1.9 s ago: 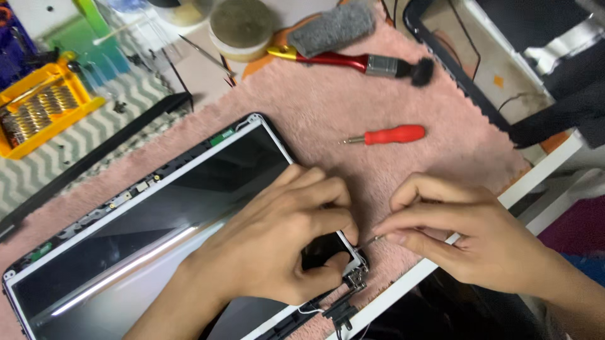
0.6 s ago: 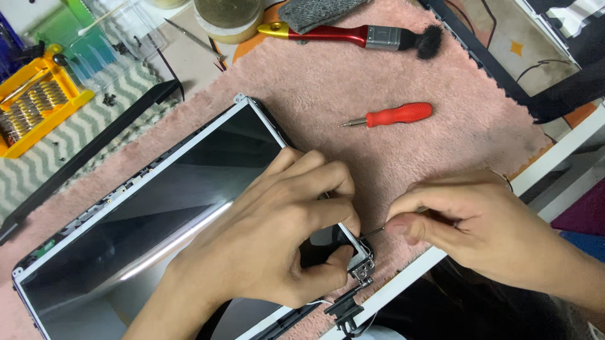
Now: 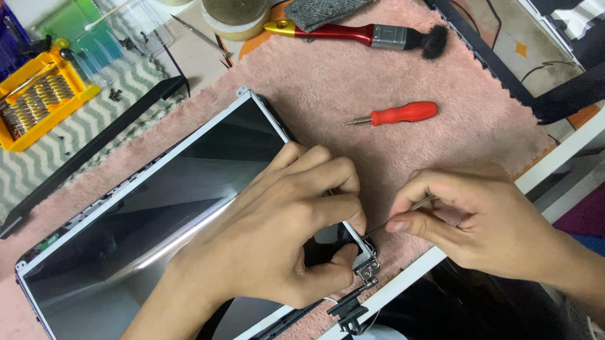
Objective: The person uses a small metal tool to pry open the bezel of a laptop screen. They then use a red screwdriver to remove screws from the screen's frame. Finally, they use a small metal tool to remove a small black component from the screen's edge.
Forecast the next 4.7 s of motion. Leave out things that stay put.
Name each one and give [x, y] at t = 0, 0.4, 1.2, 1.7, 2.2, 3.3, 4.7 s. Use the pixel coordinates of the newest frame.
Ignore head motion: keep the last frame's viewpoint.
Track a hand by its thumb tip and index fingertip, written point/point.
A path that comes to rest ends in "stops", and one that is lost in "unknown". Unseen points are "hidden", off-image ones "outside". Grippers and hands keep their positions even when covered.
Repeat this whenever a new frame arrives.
laptop screen assembly: [184, 236] [185, 236] [180, 237] [186, 236] [182, 238] [195, 255] [187, 268]
thin metal screwdriver bit: [399, 216] [387, 228] [398, 218] [387, 222] [388, 214] [392, 241] [338, 156]
left hand: [348, 257]/[353, 238] [350, 261]/[348, 242] [346, 265]/[347, 246] [347, 258]/[343, 243] [346, 248]/[341, 235] [328, 240]/[328, 204] outside
right hand: [387, 227]/[396, 223] [392, 228]/[413, 224] [401, 237]/[375, 203] [396, 218]/[402, 220] [385, 212]/[384, 216] [403, 242]/[374, 216] [315, 182]/[302, 145]

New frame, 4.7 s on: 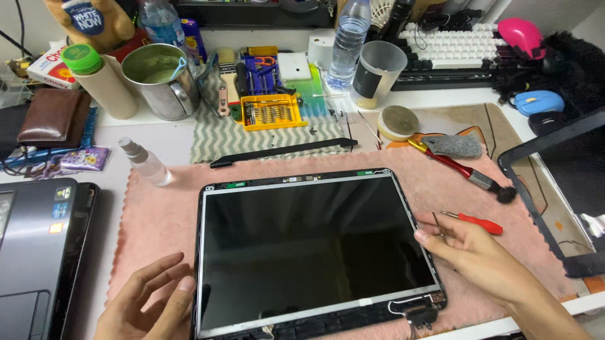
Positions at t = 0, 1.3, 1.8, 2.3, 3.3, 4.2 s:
laptop screen assembly: [310, 250] [299, 235] [241, 250] [243, 261] [246, 285] [255, 273]
thin metal screwdriver bit: [440, 229] hidden hidden outside outside outside
left hand: [198, 281]/[187, 256] [221, 278]/[223, 270] [147, 302]/[158, 278] outside outside outside
right hand: [420, 238]/[411, 214] [268, 142]/[269, 138] [228, 201]/[230, 202] outside outside outside

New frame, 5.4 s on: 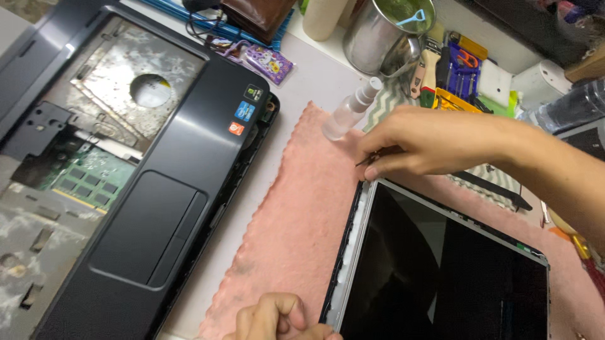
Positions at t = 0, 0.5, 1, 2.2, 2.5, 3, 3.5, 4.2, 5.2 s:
thin metal screwdriver bit: [372, 158] [390, 158] [392, 155] [373, 159] [375, 161] [360, 175] [363, 177] [366, 181] [362, 164]
right hand: [362, 183]/[377, 180] [373, 183]/[367, 185] [373, 179]/[367, 182] [363, 186]/[380, 186] [365, 186]/[389, 185] [360, 186]/[373, 181] [380, 183]/[386, 189] [373, 186]/[369, 184] [364, 187]/[377, 183]

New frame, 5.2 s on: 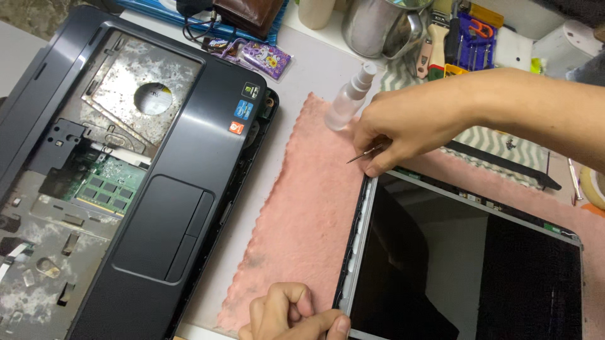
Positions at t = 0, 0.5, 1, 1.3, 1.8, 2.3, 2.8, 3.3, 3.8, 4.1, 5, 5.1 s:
laptop screen assembly: [463, 276] [462, 276] [462, 276] [459, 275] [459, 271] [457, 277] [461, 294] [465, 301] [464, 304] [466, 299] [460, 311] [460, 311]
thin metal screwdriver bit: [367, 153] [369, 152] [377, 146] [383, 141] hidden hidden hidden hidden [363, 265] [356, 283] [360, 298] [361, 298]
left hand: [351, 317]/[343, 322] [351, 314]/[342, 322] [351, 313]/[340, 322] [363, 318]/[348, 327] [341, 328]/[318, 330] [365, 320]/[365, 330] [355, 319]/[361, 327] [351, 317]/[361, 338] [354, 316]/[364, 333] [355, 319]/[363, 332] [355, 335]/[364, 327] [356, 336]/[365, 325]
right hand: [371, 177]/[384, 171] [372, 179]/[388, 172] [373, 174]/[376, 175] [374, 166]/[409, 149] [373, 159]/[410, 162] [379, 170]/[409, 152] [373, 177]/[397, 161] [350, 194]/[364, 192] [347, 291]/[321, 280] [341, 301]/[339, 308] [345, 323]/[346, 325] [343, 327]/[351, 326]

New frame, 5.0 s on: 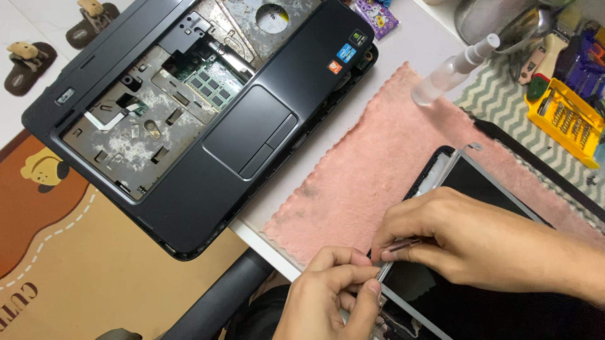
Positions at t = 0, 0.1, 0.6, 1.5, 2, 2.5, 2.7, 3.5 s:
laptop screen assembly: [496, 288] [496, 288] [495, 288] [495, 293] [492, 295] [491, 296] [490, 295] [495, 276]
thin metal screwdriver bit: [401, 246] [401, 247] [401, 246] [393, 231] [388, 222] [400, 227] [402, 234] [342, 243]
left hand: [378, 282]/[387, 281] [378, 284]/[388, 280] [378, 287]/[386, 280] [380, 288]/[383, 290] [382, 290]/[386, 292] [381, 289]/[388, 294] [385, 289]/[390, 294] [380, 286]/[387, 284]
right hand: [380, 260]/[377, 265] [377, 263]/[381, 269] [374, 264]/[379, 272] [382, 243]/[370, 247] [366, 251]/[362, 245] [365, 263]/[365, 258] [383, 277]/[396, 268] [392, 268]/[377, 261]

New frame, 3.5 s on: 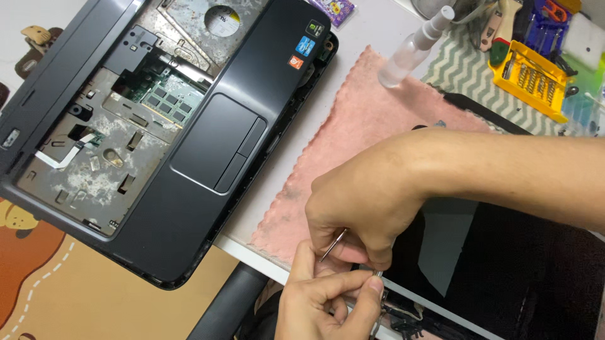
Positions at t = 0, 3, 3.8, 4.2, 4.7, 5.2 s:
laptop screen assembly: [487, 250] [448, 242] [432, 240] [450, 256] [488, 259] [488, 259]
thin metal screwdriver bit: [334, 244] outside outside outside [593, 124] outside
left hand: [379, 278]/[386, 274] [341, 186]/[332, 205] [329, 217]/[328, 215] [344, 212]/[334, 194] [477, 223]/[479, 221] [479, 247]/[477, 247]
right hand: [386, 260]/[371, 257] outside outside outside [571, 122]/[567, 112] [589, 110]/[581, 102]

